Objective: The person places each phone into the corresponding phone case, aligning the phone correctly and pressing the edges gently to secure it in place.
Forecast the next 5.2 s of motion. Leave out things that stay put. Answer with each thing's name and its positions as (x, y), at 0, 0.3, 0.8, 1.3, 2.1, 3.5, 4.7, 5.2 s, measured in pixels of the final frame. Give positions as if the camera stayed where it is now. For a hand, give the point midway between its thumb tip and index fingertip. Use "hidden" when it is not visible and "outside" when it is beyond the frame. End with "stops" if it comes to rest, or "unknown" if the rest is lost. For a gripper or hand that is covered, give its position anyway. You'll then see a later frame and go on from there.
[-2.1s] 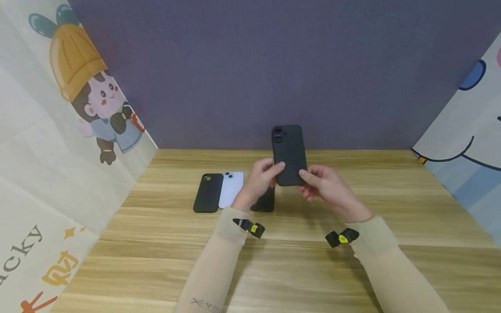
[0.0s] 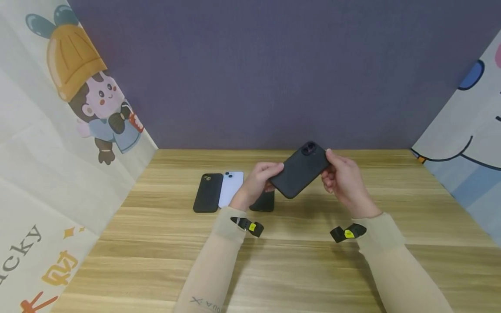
black phone in black case: (300, 170) (297, 166) (301, 156) (299, 158) (302, 165) (297, 166) (298, 159) (293, 173)
left hand: (285, 173) (280, 164) (285, 167) (283, 166) (282, 166) (277, 165) (276, 163) (281, 172)
right hand: (329, 158) (327, 160) (334, 155) (332, 155) (331, 154) (326, 153) (319, 166) (320, 170)

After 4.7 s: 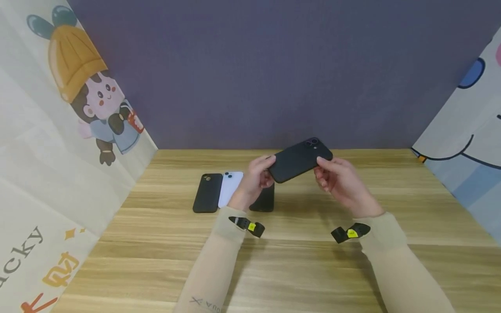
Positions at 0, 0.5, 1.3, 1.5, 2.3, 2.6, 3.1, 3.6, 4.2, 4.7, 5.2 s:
black phone in black case: (300, 160) (296, 174) (302, 179) (304, 179) (300, 177) (301, 179) (303, 180) (308, 184) (312, 189) (314, 191) (318, 195)
left hand: (279, 163) (283, 173) (287, 188) (294, 189) (293, 189) (295, 191) (297, 192) (291, 188) (270, 182) (254, 183) (238, 186)
right hand: (321, 166) (322, 171) (314, 174) (308, 180) (295, 190) (296, 193) (301, 195) (310, 198) (314, 204) (315, 206) (320, 209)

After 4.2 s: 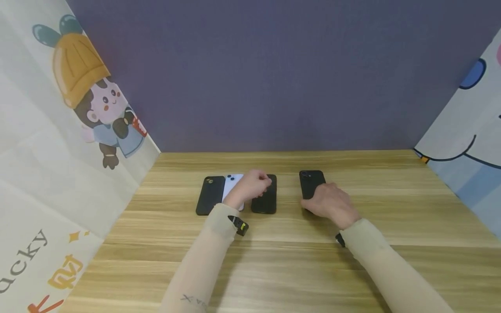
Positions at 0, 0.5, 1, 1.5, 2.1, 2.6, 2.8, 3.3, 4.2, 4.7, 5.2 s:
left hand: (272, 184) (256, 185) (240, 189) (232, 188) (228, 193) stops
right hand: (316, 206) (317, 208) (322, 210) (323, 211) (323, 209) (302, 202) (289, 198) (253, 198) (245, 204) (243, 198) (243, 197)

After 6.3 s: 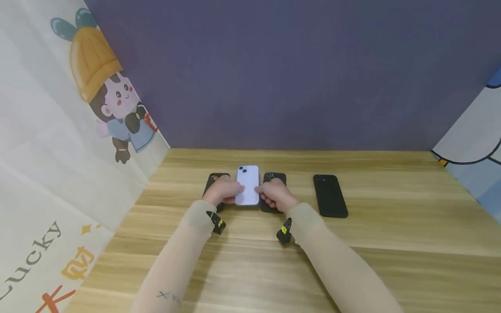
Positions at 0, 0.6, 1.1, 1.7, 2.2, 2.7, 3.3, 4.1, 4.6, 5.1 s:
pale blue phone: (247, 185) (255, 182) (262, 178) (274, 177) (282, 173) (290, 172) (296, 173) (301, 172) stops
left hand: (242, 191) (250, 191) (257, 185) (269, 186) (277, 184) (285, 181) (293, 180) (267, 184) (243, 181) (221, 187)
right hand: (260, 193) (265, 188) (272, 186) (285, 180) (289, 174) (294, 172) (303, 173) (304, 173) stops

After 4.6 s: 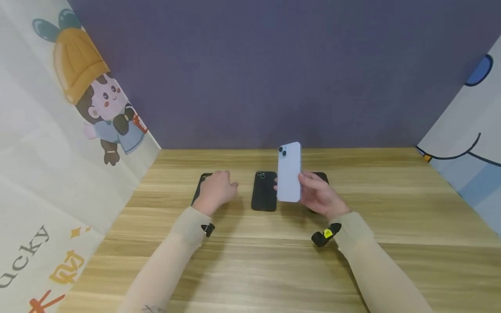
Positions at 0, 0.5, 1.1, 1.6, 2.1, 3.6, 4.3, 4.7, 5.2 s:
black phone case: (205, 191) (208, 192) (210, 192) (220, 184) (234, 181) (265, 174) (274, 173) stops
left hand: (234, 181) (212, 187) (212, 194) (222, 182) (237, 181) (268, 173) (277, 173) stops

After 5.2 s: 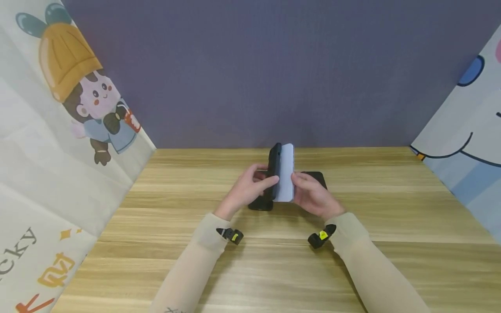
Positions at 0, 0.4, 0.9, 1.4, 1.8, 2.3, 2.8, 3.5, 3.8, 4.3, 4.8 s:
pale blue phone: (285, 173) (285, 174) (280, 182) (281, 182) (281, 182) (274, 190) (272, 190) (273, 193) (280, 186) (280, 185) (285, 183)
black phone case: (273, 171) (275, 172) (270, 179) (271, 179) (271, 179) (267, 188) (268, 188) (269, 191) (276, 185) (278, 184) (283, 182)
left hand: (275, 173) (277, 174) (273, 181) (273, 181) (273, 181) (268, 189) (269, 190) (270, 193) (273, 187) (266, 183) (262, 199)
right hand: (288, 177) (286, 178) (280, 186) (280, 186) (279, 185) (273, 194) (271, 196) (271, 195) (278, 188) (284, 186) (291, 182)

